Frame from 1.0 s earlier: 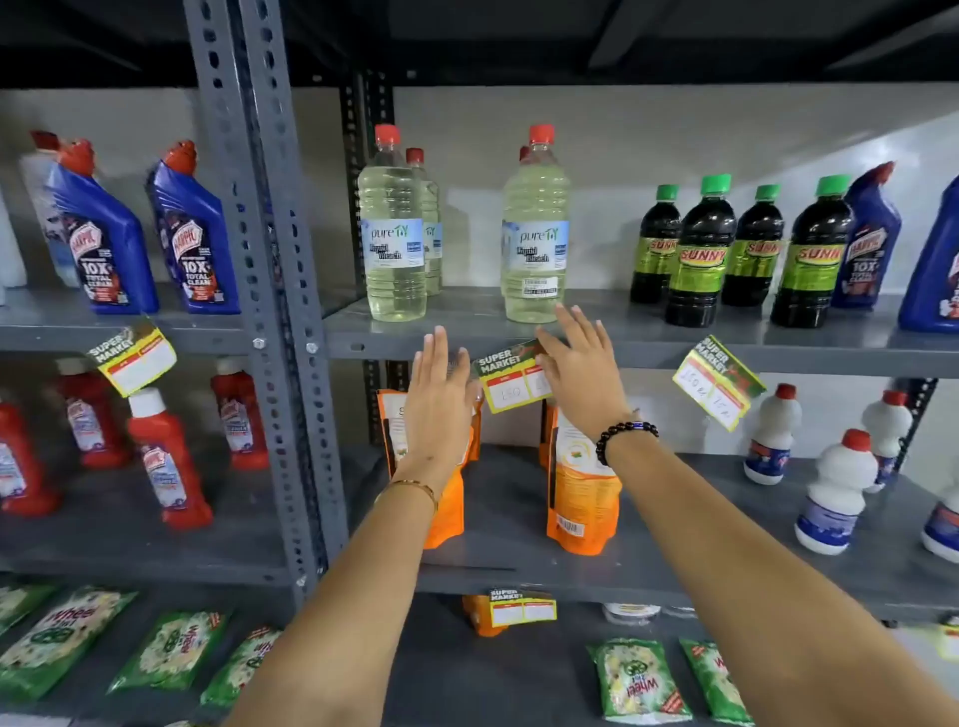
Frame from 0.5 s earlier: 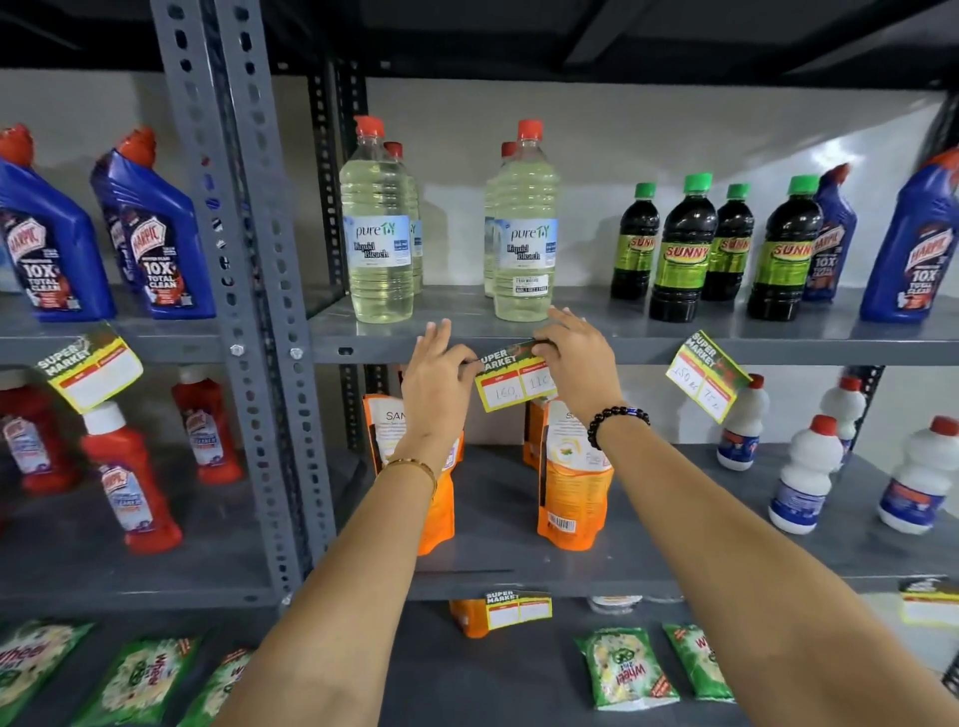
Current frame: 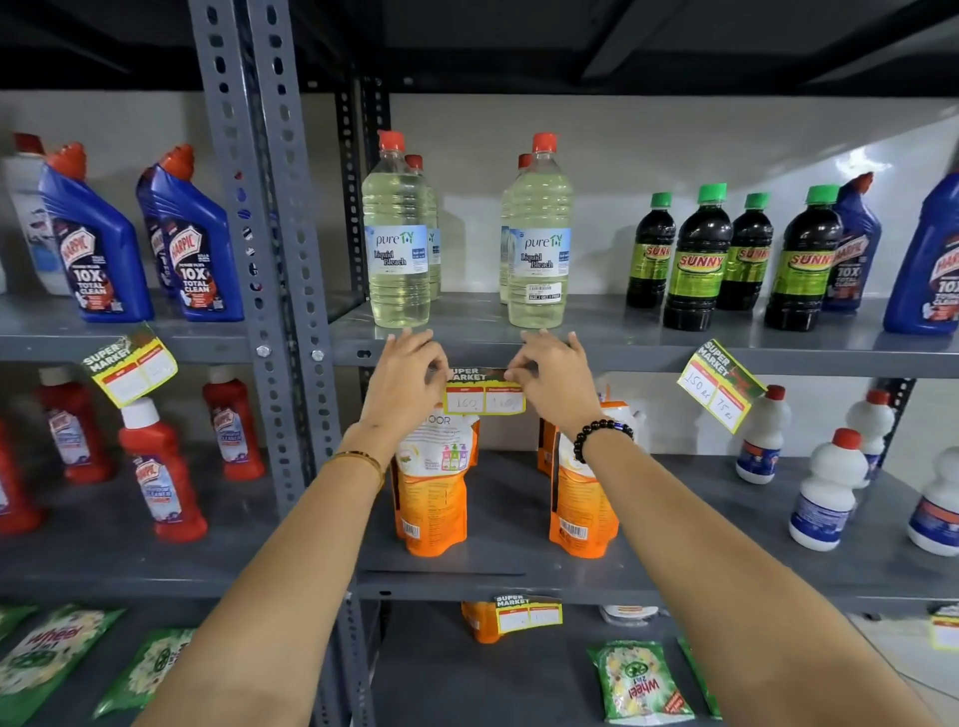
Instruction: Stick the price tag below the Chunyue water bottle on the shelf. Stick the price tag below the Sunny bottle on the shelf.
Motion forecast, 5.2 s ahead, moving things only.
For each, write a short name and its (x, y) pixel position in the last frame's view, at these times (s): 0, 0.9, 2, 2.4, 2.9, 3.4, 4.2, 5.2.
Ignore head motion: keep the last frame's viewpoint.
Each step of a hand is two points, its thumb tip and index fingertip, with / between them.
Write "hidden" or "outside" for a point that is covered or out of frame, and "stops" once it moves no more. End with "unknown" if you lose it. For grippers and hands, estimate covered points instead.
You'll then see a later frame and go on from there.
yellow supermarket price tag: (484, 391) (465, 372) (474, 374) (463, 374) stops
yellow supermarket price tag: (721, 385) (721, 385) (721, 385) (721, 385) (733, 387) (787, 404) (832, 392) (813, 382)
left hand: (446, 368)/(442, 374) (428, 337)/(427, 345) (460, 347)/(434, 330) (656, 358)/(647, 320) (715, 341)/(706, 340) (734, 368)/(731, 379) (772, 363)/(773, 375) (801, 355)/(759, 341)
right hand: (515, 369)/(512, 375) (491, 343)/(498, 354) (495, 346)/(516, 328) (735, 378)/(762, 360) (742, 390)/(739, 394) (824, 388)/(811, 386) (860, 365)/(852, 374) (816, 354)/(834, 342)

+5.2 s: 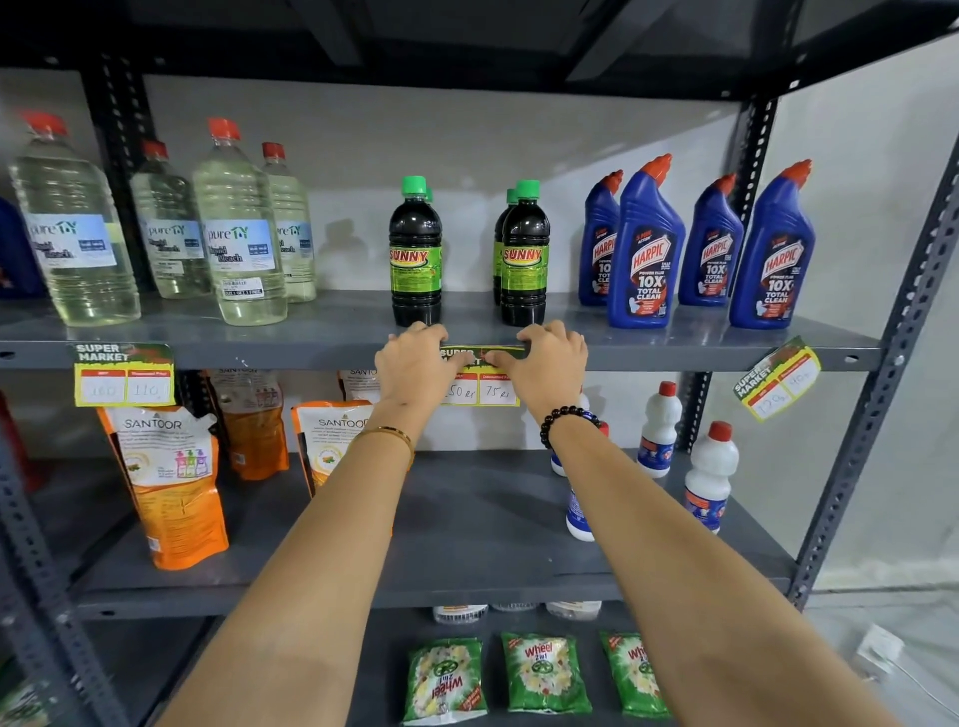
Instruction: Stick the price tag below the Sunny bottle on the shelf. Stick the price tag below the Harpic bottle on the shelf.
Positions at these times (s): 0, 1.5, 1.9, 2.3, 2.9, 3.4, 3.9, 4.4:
yellow supermarket price tag: (778, 378) (770, 384) (767, 385) (759, 385) (728, 378) stops
left hand: (474, 350)/(447, 337) (746, 386)/(719, 373) (739, 376)/(727, 376) (734, 366)/(722, 368) (715, 348)/(701, 349) (716, 341)/(698, 338) (729, 352)/(694, 330) (725, 347)/(693, 330)
right hand: (489, 349)/(521, 337) (813, 355)/(803, 323) (801, 344)/(799, 341) (804, 364)/(809, 368) (770, 359)/(774, 362) (768, 349)/(771, 352) (752, 349)/(770, 340) (752, 348)/(769, 340)

